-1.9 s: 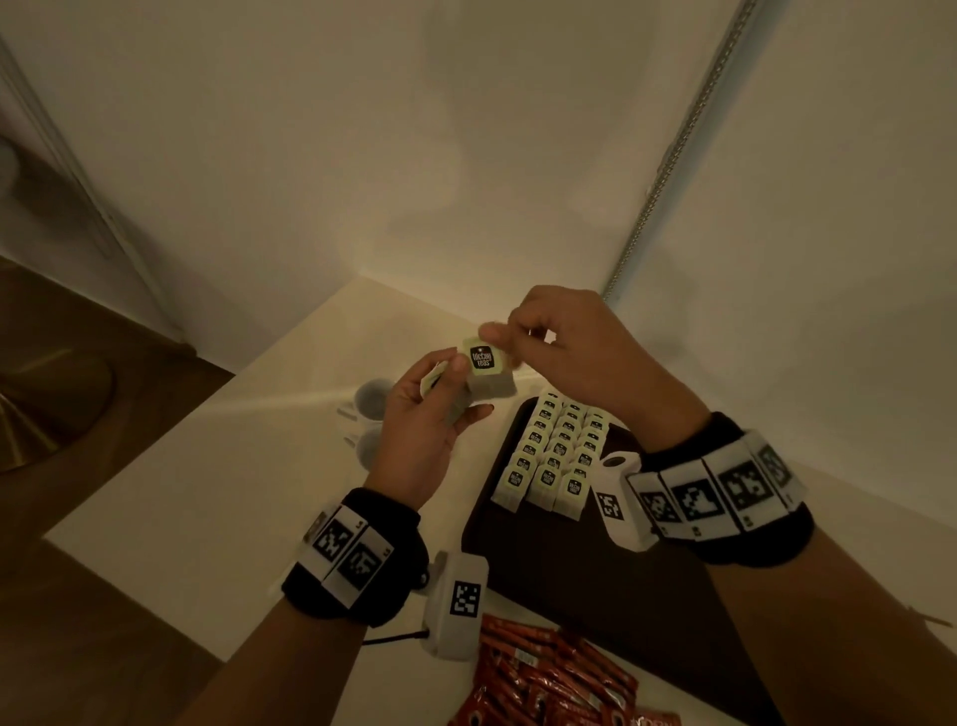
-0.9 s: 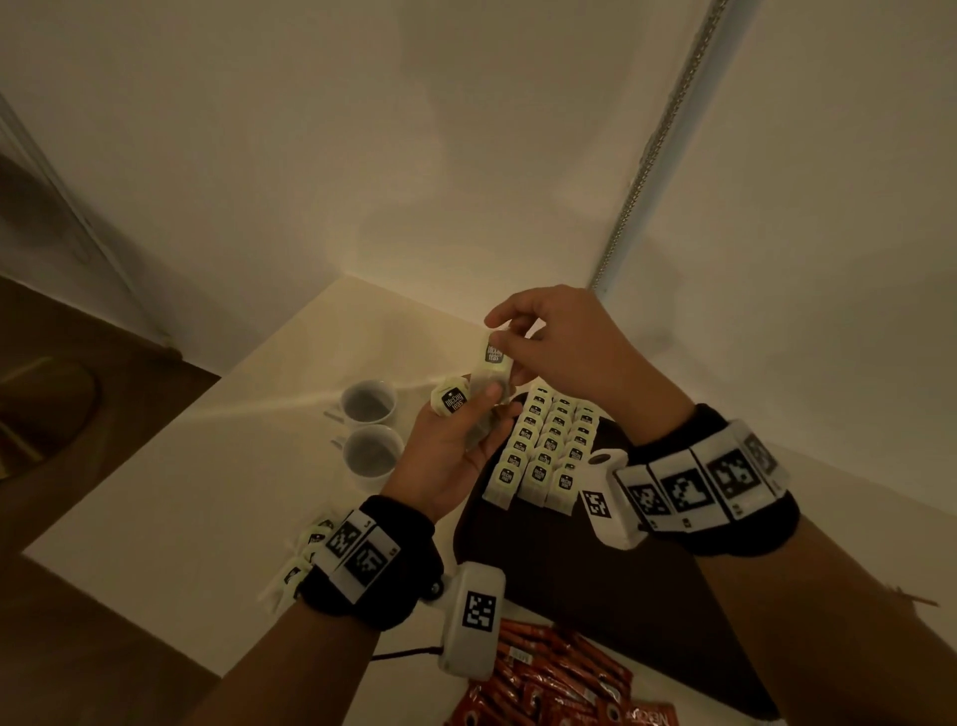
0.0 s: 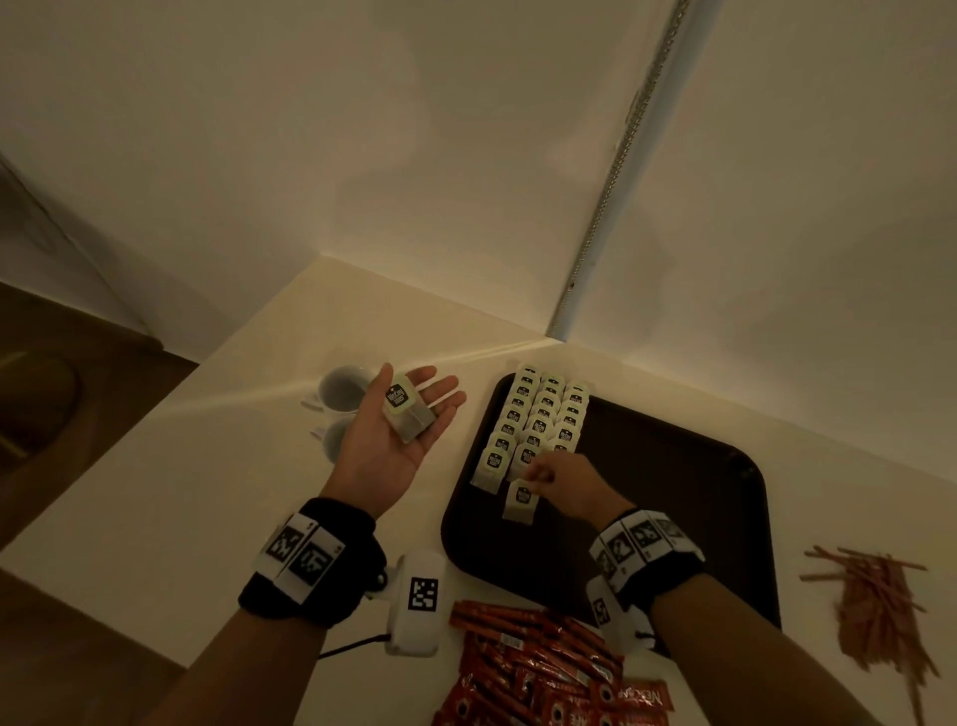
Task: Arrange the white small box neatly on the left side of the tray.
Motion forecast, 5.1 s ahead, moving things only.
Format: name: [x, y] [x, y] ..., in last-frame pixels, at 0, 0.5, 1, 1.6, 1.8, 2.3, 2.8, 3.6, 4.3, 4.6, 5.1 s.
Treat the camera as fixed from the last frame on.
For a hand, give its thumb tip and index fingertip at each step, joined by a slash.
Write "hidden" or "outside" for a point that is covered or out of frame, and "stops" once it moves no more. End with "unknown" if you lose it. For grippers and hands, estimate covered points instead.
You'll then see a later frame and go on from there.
small white box with dark label: [520, 501] [518, 478] stops
small white box with dark label: [405, 407] [401, 415] [444, 362] [459, 346] [464, 343] [551, 477] [548, 493] stops
left hand: [387, 364]/[434, 371] [351, 366]/[429, 372] [464, 374]/[463, 347] [465, 374]/[487, 363] [465, 372]/[484, 358] [353, 494]/[370, 484] [279, 545]/[304, 541] [306, 622]/[250, 565] [325, 577]/[304, 562] [286, 559]/[269, 559] [349, 557]/[320, 534]
right hand: [529, 483]/[526, 478] [521, 442]/[524, 437] [444, 338]/[439, 334] [449, 292]/[441, 295] [459, 291]/[453, 295] [558, 457]/[553, 455] [562, 476]/[560, 475] [462, 580]/[453, 579] [469, 592]/[461, 593] [475, 587]/[465, 586] [472, 587]/[464, 585]

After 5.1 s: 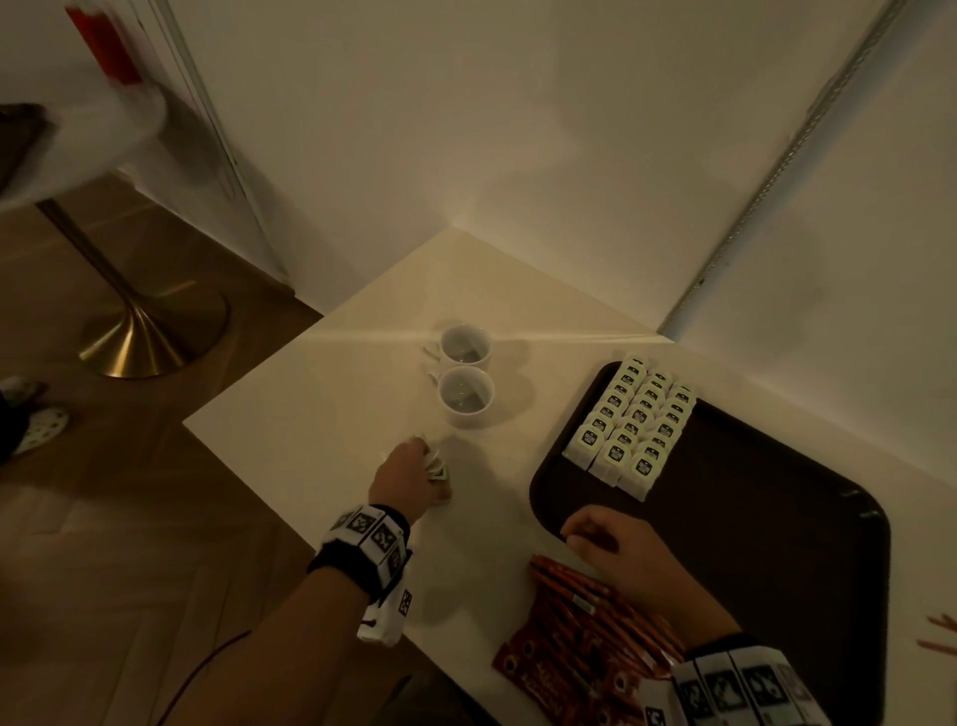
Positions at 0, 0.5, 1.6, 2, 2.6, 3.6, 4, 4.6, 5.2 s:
small white box with dark label: hidden hidden [669, 291] [664, 300] [649, 281] [581, 465] [581, 453] stops
small white box with dark label: hidden hidden [581, 320] [587, 336] [568, 323] [493, 360] [494, 365] [574, 345] [645, 292]
small white box with dark label: hidden hidden hidden hidden hidden hidden hidden [543, 354] [601, 317]
left hand: [450, 489]/[428, 464] [450, 471]/[441, 444] [655, 317]/[656, 304] [614, 294]/[656, 305] [627, 319]/[626, 297] [479, 307]/[531, 327] [475, 311]/[533, 334] [532, 292]/[597, 318] [646, 296]/[664, 293]
right hand: [567, 537]/[559, 534] [563, 528]/[555, 522] [667, 253]/[654, 253] [646, 251]/[626, 232] [646, 249]/[650, 250] [592, 452]/[589, 448] [597, 439]/[597, 438] [566, 330]/[571, 309] [640, 239]/[627, 235]

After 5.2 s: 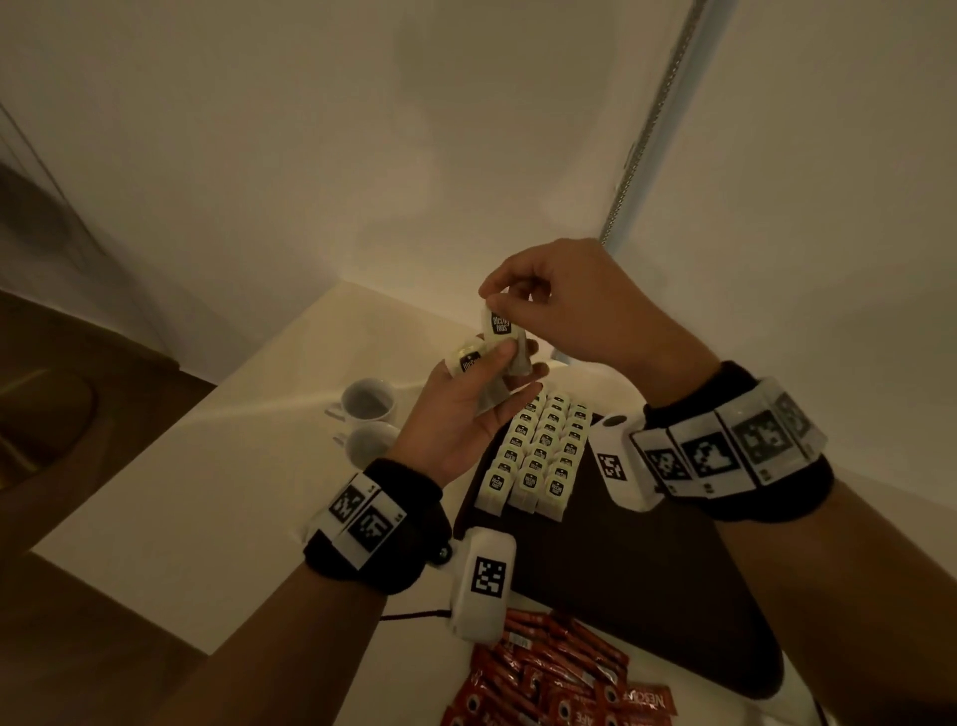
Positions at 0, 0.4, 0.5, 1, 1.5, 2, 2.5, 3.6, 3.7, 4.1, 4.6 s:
small white box with dark label: [505, 337] [500, 331] [500, 329] [525, 350] [519, 518] [520, 501] stops
small white box with dark label: [470, 365] [454, 371] [450, 367] [449, 381] [409, 418] [429, 420] [490, 362] [466, 545] [465, 546] [463, 515] [499, 371]
left hand: [504, 341]/[521, 336] [496, 352]/[510, 338] [495, 350]/[503, 333] [487, 369]/[492, 355] [369, 375]/[446, 382] [386, 372]/[460, 390] [484, 352]/[498, 337] [369, 450]/[385, 450] [370, 452]/[386, 452] [432, 463]/[445, 454] [519, 398]/[528, 377]
right hand: [489, 292]/[479, 289] [496, 285]/[478, 283] [492, 287]/[480, 280] [531, 313]/[526, 315] [531, 494]/[523, 492] [524, 451]/[524, 451] [477, 339]/[477, 339] [471, 578]/[471, 547] [477, 570]/[475, 557] [463, 512]/[468, 503] [480, 333]/[475, 330]

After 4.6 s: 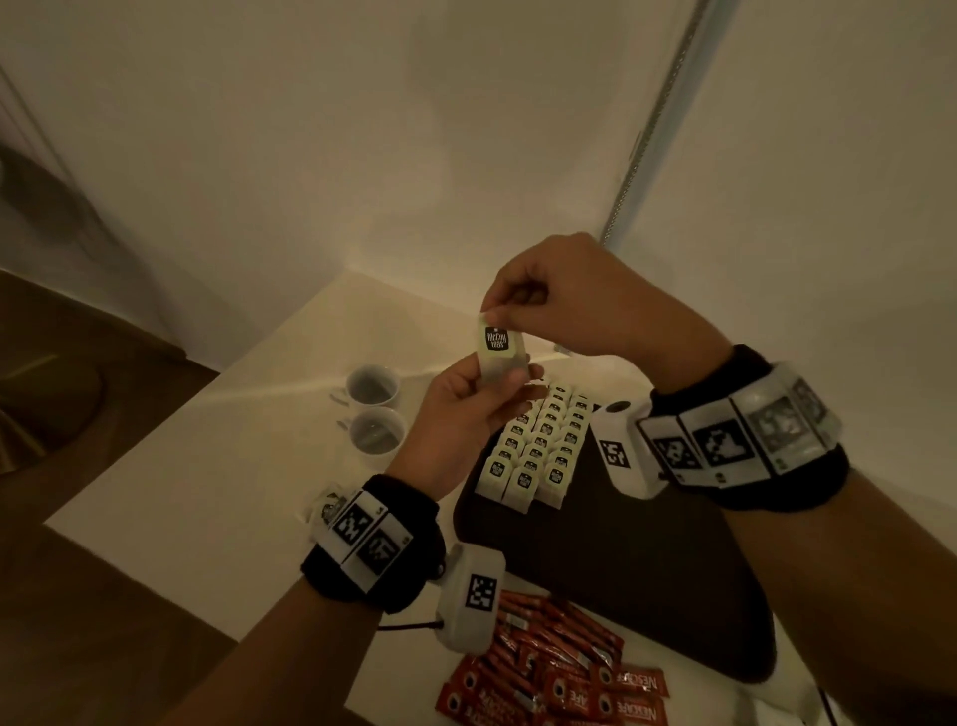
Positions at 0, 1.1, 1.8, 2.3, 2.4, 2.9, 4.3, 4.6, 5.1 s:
small white box with dark label: [501, 350] [546, 517] [541, 503] stops
small white box with dark label: hidden hidden [341, 529] [342, 528] [343, 527] [408, 450] [506, 344] [505, 330] [510, 333]
left hand: [520, 378]/[529, 359] [358, 509]/[372, 505] [308, 519]/[304, 501] [339, 535]/[322, 501] [339, 536]/[326, 522] [425, 451]/[428, 444] [489, 347]/[504, 346] [485, 340]/[501, 319] [507, 363]/[511, 350]
right hand: [483, 314]/[478, 312] [551, 493]/[548, 492] [530, 469]/[528, 468] [460, 599]/[452, 600] [458, 598]/[448, 599] [448, 442]/[438, 424] [490, 290]/[516, 321] [499, 289]/[503, 296] [516, 298]/[518, 304]

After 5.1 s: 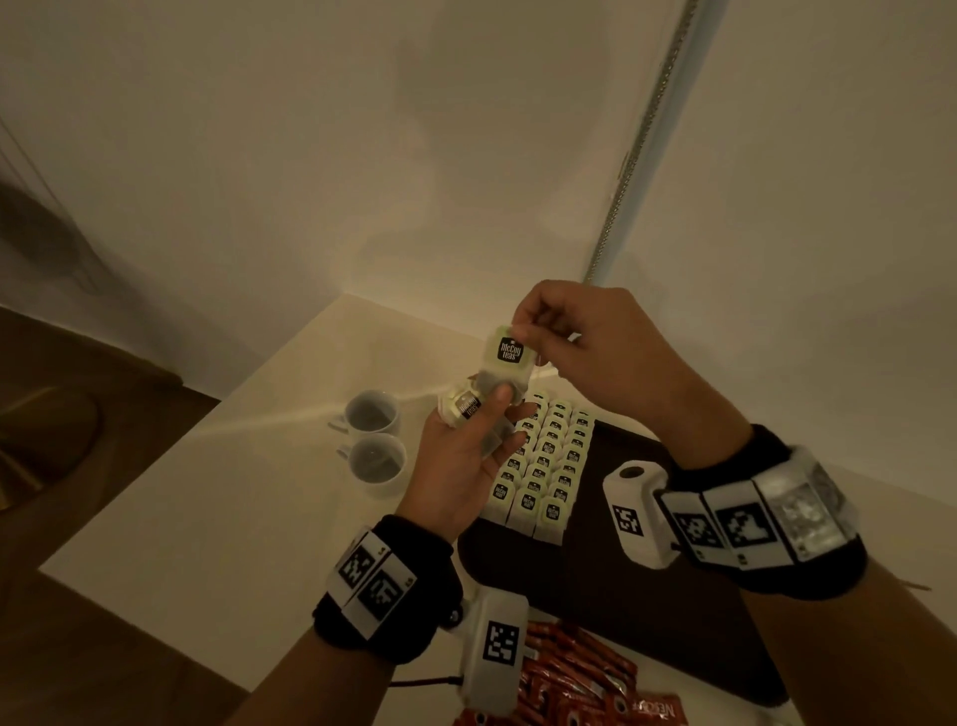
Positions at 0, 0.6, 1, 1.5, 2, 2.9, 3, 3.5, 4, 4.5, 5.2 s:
small white box with dark label: [507, 362] [492, 527] [490, 514] stops
small white box with dark label: [467, 409] [390, 455] [387, 455] [431, 447] [467, 377] [491, 365] [495, 369] [531, 531] [524, 526] stops
small white box with dark label: hidden hidden hidden hidden [420, 407] [452, 405] [451, 408] [393, 458] [387, 465] [431, 452] [496, 359]
left hand: [506, 391]/[509, 377] [352, 410]/[419, 419] [351, 413]/[415, 421] [387, 396]/[459, 415] [448, 387]/[459, 376] [484, 389]/[499, 382] [488, 391]/[500, 386] [351, 411]/[423, 415] [345, 420]/[419, 425] [389, 395]/[471, 420] [483, 353]/[500, 348]
right hand: [511, 326]/[514, 332] [502, 506]/[500, 505] [503, 491]/[500, 493] [420, 451]/[422, 411] [460, 347]/[453, 346] [484, 316]/[476, 317] [486, 323]/[480, 324] [538, 507]/[531, 504] [534, 505]/[532, 506] [471, 419]/[468, 409] [485, 314]/[479, 316]

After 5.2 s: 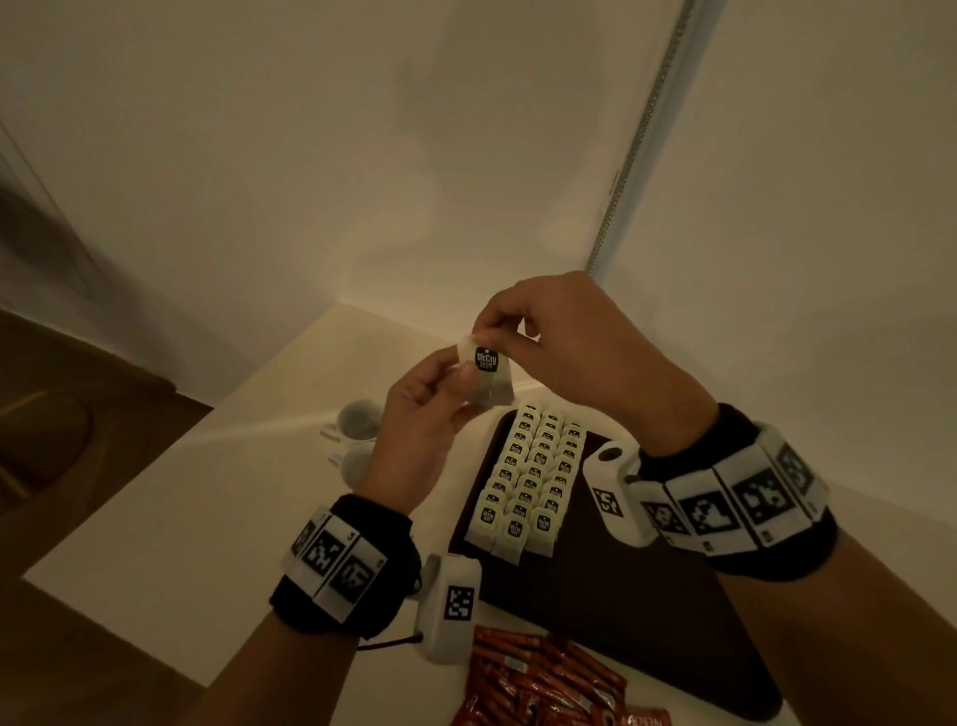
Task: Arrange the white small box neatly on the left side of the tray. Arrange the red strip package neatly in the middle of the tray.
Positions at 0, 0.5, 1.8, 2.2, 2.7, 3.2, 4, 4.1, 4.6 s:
small white box with dark label: [486, 371] [494, 379] [539, 550] [541, 551] [541, 551] [541, 551] hidden hidden hidden
bunch of red Nescafe stick packets: [544, 669] [544, 669] [544, 669] [544, 669] [546, 676] [540, 671] [697, 408] [708, 411] [711, 411]
left hand: [473, 365]/[490, 360] [493, 408]/[506, 399] [294, 620]/[313, 618] [293, 622]/[313, 620] [288, 658]/[309, 652] [289, 643]/[310, 638] [589, 422]/[629, 447] [603, 416]/[642, 436] [693, 428]/[690, 417]
right hand: [476, 327]/[470, 329] [490, 333]/[483, 331] [552, 530]/[549, 528] [521, 630]/[520, 590] [477, 716]/[481, 621] [491, 654]/[480, 605] [650, 397]/[665, 374] [661, 402]/[672, 381] [647, 434]/[672, 394]

